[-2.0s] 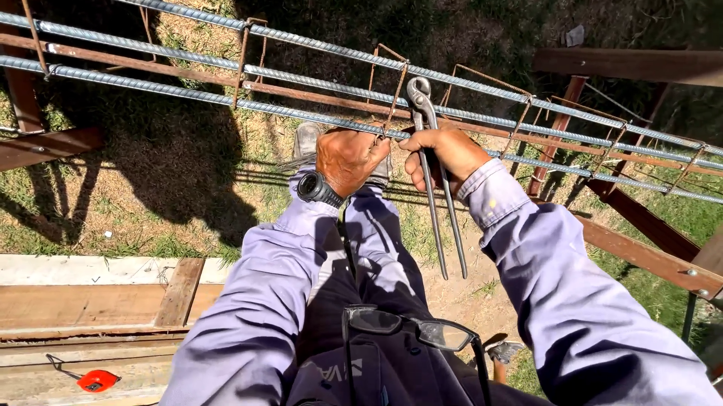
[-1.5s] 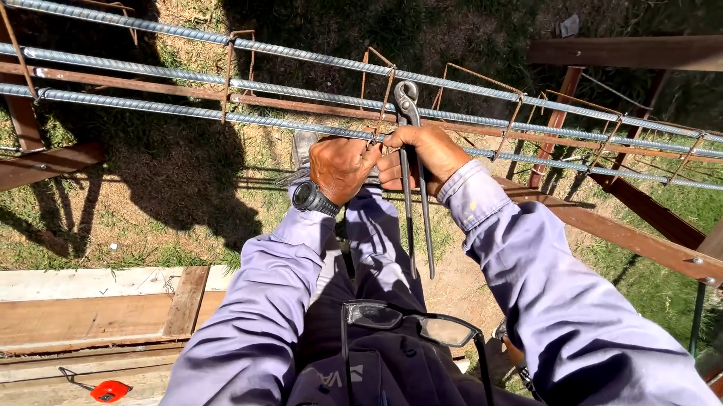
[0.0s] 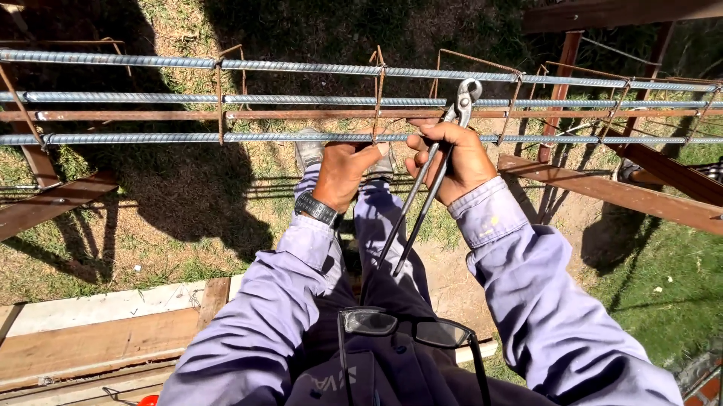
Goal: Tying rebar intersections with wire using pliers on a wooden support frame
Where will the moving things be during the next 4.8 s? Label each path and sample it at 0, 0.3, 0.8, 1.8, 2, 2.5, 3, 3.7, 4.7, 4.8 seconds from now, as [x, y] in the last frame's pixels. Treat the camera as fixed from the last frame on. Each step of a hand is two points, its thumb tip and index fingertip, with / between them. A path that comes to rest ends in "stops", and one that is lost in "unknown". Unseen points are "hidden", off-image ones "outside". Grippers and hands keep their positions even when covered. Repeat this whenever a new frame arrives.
long-handled steel tying pliers: [441, 161] [435, 161] [441, 157] [416, 133] [418, 134] [401, 143] [394, 147] [386, 138] [475, 225] [456, 257]
left hand: [380, 150]/[370, 161] [374, 138]/[373, 149] [379, 135]/[377, 131] [376, 135]/[373, 147] [376, 132]/[371, 138] [377, 128]/[382, 139] [363, 163]/[363, 153] [368, 160]/[367, 172] [368, 169]/[376, 157] [366, 167]/[372, 157]
right hand: [424, 129]/[418, 124] [418, 129]/[414, 121] [412, 121]/[413, 121] [386, 117]/[385, 123] [385, 109]/[387, 113] [376, 149]/[375, 124] [373, 147]/[382, 129] [387, 156]/[373, 146] [456, 249]/[459, 263] [441, 275]/[442, 294]

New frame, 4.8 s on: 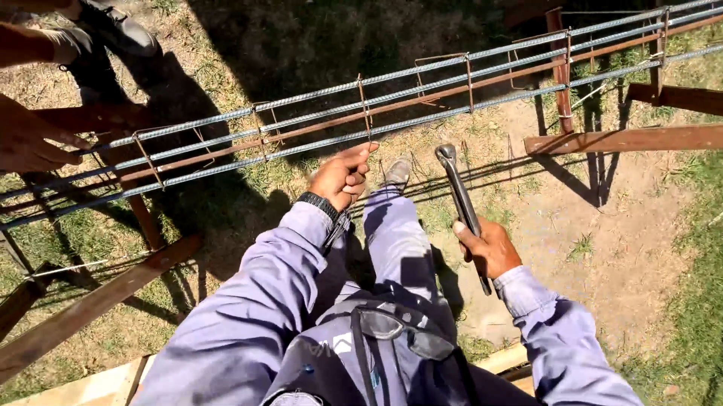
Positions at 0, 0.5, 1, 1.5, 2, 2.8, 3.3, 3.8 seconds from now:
long-handled steel tying pliers: [464, 209] [399, 206] [392, 195] [390, 199] [385, 204] [395, 189] [384, 201] [397, 202]
bundle of thin tie wire: [340, 226] [338, 239] [344, 229] [396, 214] [387, 223] [391, 228] [393, 232] [407, 227]
left hand: [367, 152]/[372, 144] [365, 153]/[368, 149] [364, 154]/[361, 151] [401, 154]/[373, 162] [403, 164]/[394, 170] [404, 166]/[386, 175] [401, 191]/[393, 202] [418, 184]/[412, 194]
right hand: [455, 227]/[462, 245] [394, 221]/[393, 205] [397, 228]/[389, 239] [393, 246]/[410, 240] [367, 247]/[372, 264] [401, 223]/[407, 226] [376, 258]/[388, 267] [404, 255]/[403, 259]

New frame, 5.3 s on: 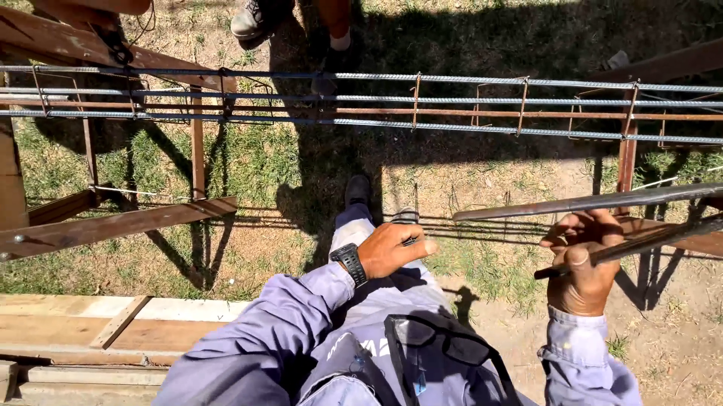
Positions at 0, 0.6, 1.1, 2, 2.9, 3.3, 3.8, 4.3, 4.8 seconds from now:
long-handled steel tying pliers: [627, 220] [416, 195] [400, 117] [387, 126] [360, 205] [383, 135] [361, 117] [330, 98] [319, 93]
bundle of thin tie wire: [409, 240] [306, 230] [313, 170] hidden [250, 232] hidden hidden hidden [277, 165]
left hand: [434, 246]/[412, 254] [318, 174]/[316, 186] [291, 116]/[286, 119] [299, 178]/[306, 196] [309, 239]/[301, 245] [281, 196]/[293, 185] [316, 144]/[317, 128] [318, 143]/[324, 135] [323, 144]/[320, 154]
right hand: [578, 248]/[592, 211] [389, 168]/[397, 176] [391, 128]/[402, 120] [351, 117]/[363, 130] [340, 218]/[344, 221] [355, 135]/[361, 139] [336, 110]/[344, 115] [312, 100]/[321, 102] [321, 106]/[337, 104]

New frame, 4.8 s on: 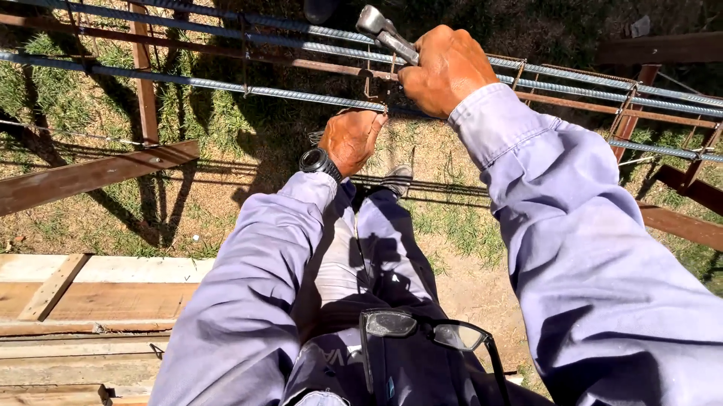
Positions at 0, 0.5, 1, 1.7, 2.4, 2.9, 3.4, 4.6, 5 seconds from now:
long-handled steel tying pliers: [413, 56] [406, 147] [433, 152] [429, 131] [419, 128] [417, 143] [402, 117] [403, 100] [442, 153]
bundle of thin tie wire: [316, 136] [308, 127] [309, 122] [316, 135] [317, 138] hidden hidden [353, 179] [353, 169]
left hand: [382, 117]/[373, 128] [381, 125]/[379, 123] [389, 119]/[380, 118] [393, 116]/[376, 126] [388, 115]/[377, 130] [394, 135]/[390, 140] [371, 146]/[366, 127] [377, 127]/[382, 126] [379, 128]/[382, 123]
right hand: [413, 77]/[437, 77] [406, 152]/[405, 140] [417, 146]/[428, 132] [416, 81]/[398, 93] [408, 86]/[410, 99] [375, 117]/[388, 115] [381, 111]/[394, 117] [381, 115]/[381, 117] [413, 138]/[419, 107]

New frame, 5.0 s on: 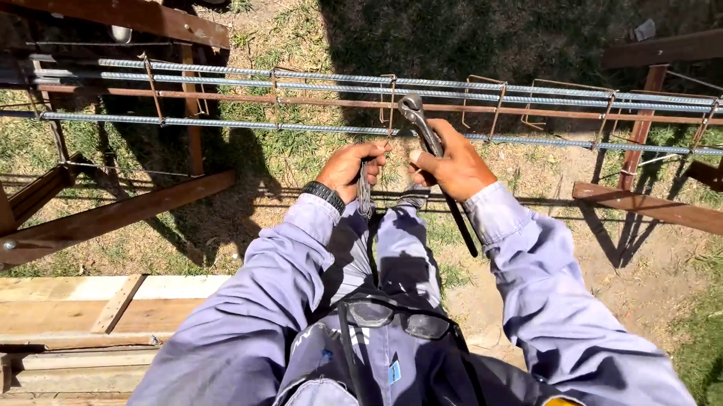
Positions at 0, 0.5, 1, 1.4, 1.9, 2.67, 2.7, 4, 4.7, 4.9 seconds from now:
long-handled steel tying pliers: [438, 167] [409, 216] [398, 208] [396, 213] [395, 208] [415, 196] [413, 193] [406, 199] [393, 199] [407, 199]
bundle of thin tie wire: [365, 186] [364, 191] [363, 189] [365, 193] [363, 194] [394, 170] [392, 166] [384, 175] [388, 176] [392, 169]
left hand: [384, 151]/[388, 146] [381, 156]/[385, 154] [380, 157]/[381, 157] [384, 158]/[384, 160] [387, 154]/[386, 160] [439, 167]/[390, 171] [441, 166]/[394, 172] [411, 182]/[389, 182] [418, 184]/[409, 188] [428, 184]/[386, 183]
right hand: [411, 157]/[415, 130] [416, 243]/[412, 225] [403, 233]/[396, 213] [393, 229]/[388, 210] [388, 230]/[388, 216] [421, 222]/[426, 216] [425, 220]/[427, 215] [408, 243]/[408, 245] [373, 259]/[381, 268] [398, 258]/[402, 259]

